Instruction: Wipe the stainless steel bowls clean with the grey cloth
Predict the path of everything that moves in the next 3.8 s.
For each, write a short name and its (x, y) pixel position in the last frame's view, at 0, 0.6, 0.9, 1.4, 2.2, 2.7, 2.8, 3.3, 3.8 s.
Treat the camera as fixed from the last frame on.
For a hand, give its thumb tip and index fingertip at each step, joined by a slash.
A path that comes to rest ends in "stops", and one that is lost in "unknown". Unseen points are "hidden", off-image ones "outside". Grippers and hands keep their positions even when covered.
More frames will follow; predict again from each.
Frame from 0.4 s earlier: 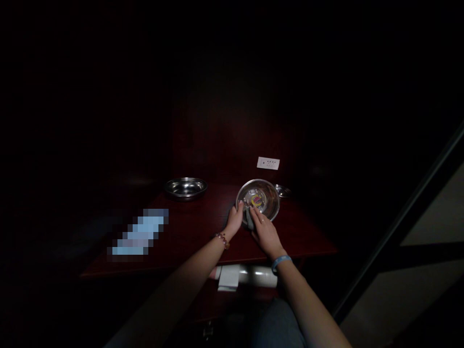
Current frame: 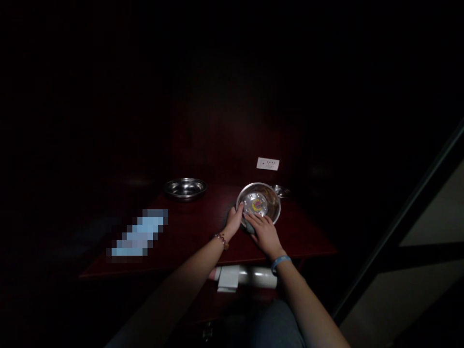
left hand: (243, 202)/(245, 209) (238, 201)/(240, 206) (245, 203)/(249, 205) (254, 212)/(256, 211) (250, 207)/(253, 204) (258, 215)/(259, 207) (256, 214)/(258, 207) (245, 203)/(248, 206) (247, 204)/(248, 201)

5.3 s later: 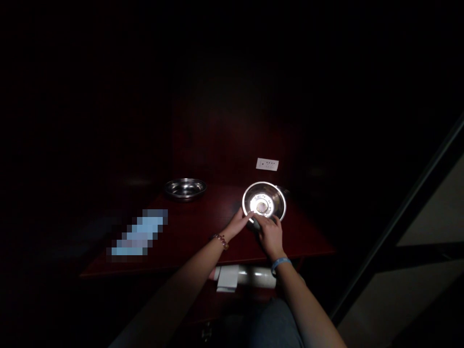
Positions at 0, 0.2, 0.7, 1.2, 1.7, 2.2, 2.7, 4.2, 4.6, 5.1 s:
left hand: (254, 212)/(253, 205) (258, 216)/(259, 209) (250, 212)/(252, 211) (243, 206)/(244, 210) (248, 209)/(247, 206) (254, 213)/(254, 204) (244, 203)/(246, 203) (241, 205)/(245, 203) (244, 206)/(245, 202) (249, 212)/(246, 203)

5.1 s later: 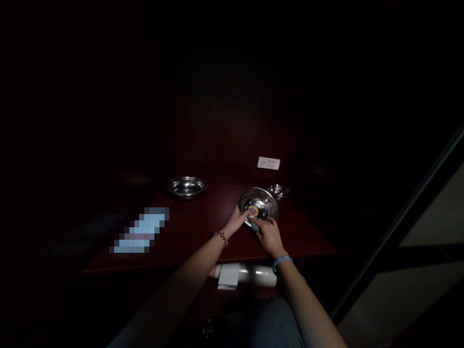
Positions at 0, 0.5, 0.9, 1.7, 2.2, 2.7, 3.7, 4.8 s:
left hand: (250, 210)/(247, 202) (253, 215)/(250, 203) (249, 213)/(250, 204) (246, 210)/(244, 202) (247, 210)/(245, 203) (248, 210)/(245, 203) (256, 213)/(260, 217) (257, 211)/(258, 208)

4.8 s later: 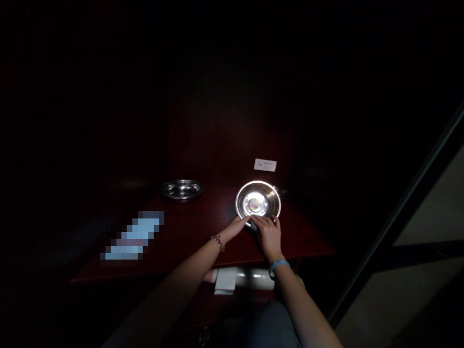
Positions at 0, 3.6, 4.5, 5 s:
stainless steel bowl with sticker: (257, 204) (250, 194) (260, 202) (266, 202)
grey cloth: (254, 225) (255, 213) (263, 213) (262, 215)
left hand: (253, 214)/(254, 210) (248, 210)/(249, 211) (245, 207)/(247, 209) (254, 216)/(256, 216)
right hand: (258, 227)/(249, 217) (252, 217)/(252, 212) (263, 214)/(261, 211) (260, 214)/(255, 212)

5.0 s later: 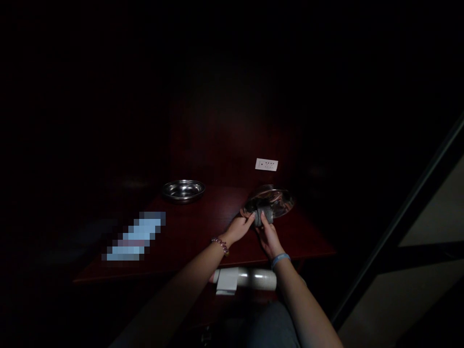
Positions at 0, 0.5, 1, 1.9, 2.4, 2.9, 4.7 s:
stainless steel bowl with sticker: (268, 202) (265, 205) (262, 202) (258, 202) (259, 198) (259, 201) (253, 202)
left hand: (255, 216)/(258, 216) (243, 205)/(246, 208) (253, 215)/(256, 212) (243, 207)/(245, 207) (255, 217)/(257, 216) (242, 205)/(244, 203) (240, 207)/(241, 208)

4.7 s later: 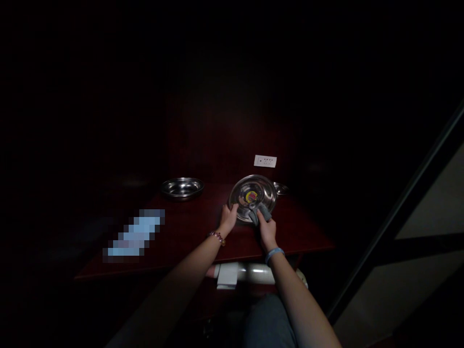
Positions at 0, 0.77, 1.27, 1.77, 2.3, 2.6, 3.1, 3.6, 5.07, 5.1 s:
left hand: (238, 204)/(239, 204) (249, 207)/(249, 202) (239, 206)/(242, 207) stops

